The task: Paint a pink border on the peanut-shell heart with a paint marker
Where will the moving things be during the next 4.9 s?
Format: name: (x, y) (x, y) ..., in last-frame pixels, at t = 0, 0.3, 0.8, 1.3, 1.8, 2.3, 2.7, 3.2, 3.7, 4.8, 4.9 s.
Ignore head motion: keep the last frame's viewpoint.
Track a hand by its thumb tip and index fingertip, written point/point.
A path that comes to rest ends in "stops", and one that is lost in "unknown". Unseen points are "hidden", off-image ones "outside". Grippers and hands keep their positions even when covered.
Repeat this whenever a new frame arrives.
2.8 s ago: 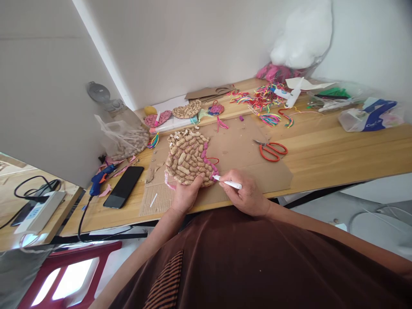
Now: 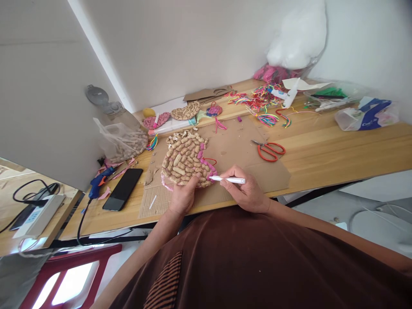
white paint marker: (228, 179) (227, 183) (224, 188) (223, 190) (224, 190) (225, 187) (223, 191) (221, 193) (221, 193) (222, 188) (224, 187)
right hand: (223, 181)/(223, 181) (222, 184)/(221, 185) (220, 189)/(220, 192) (219, 190)/(219, 196) (220, 190)/(219, 194) (221, 188)/(221, 191) (221, 191)/(216, 194) (224, 191)/(215, 195) (224, 192)/(214, 196) (222, 189)/(216, 191) (222, 189)/(216, 189)

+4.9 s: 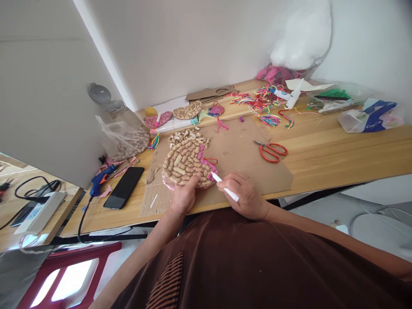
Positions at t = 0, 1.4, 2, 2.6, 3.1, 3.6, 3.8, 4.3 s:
large peanut-shell heart with pink border: (187, 166) (182, 161) (182, 159) (183, 160) (184, 161) (184, 162) (184, 163) (181, 155)
white paint marker: (225, 187) (224, 177) (228, 175) (231, 177) (233, 171) (229, 148) (224, 140) (230, 144)
left hand: (198, 172)/(187, 160) (196, 170)/(182, 157) (196, 171)/(183, 157) (197, 171)/(186, 158) (198, 172)/(187, 158) (195, 168)/(183, 158) (196, 167)/(183, 158) (193, 159)/(179, 154)
right hand: (223, 189)/(218, 189) (227, 177)/(222, 178) (232, 175)/(223, 173) (234, 174)/(224, 174) (234, 170)/(232, 169) (230, 144)/(233, 148) (223, 137)/(227, 143) (230, 140)/(228, 145)

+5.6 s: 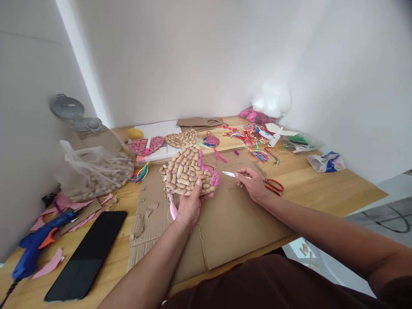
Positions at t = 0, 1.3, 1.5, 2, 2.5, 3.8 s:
white paint marker: (235, 175) (239, 181) (239, 183) stops
left hand: (201, 179)/(194, 170) (208, 176)/(196, 168) (209, 176)/(197, 168) (211, 176)/(196, 168) (208, 174)/(198, 167) (207, 175)/(196, 165)
right hand: (234, 172)/(236, 174) (235, 183)/(233, 182) (235, 184)/(232, 184) (236, 184)/(234, 183) (233, 184)/(233, 183) (233, 184)/(232, 185)

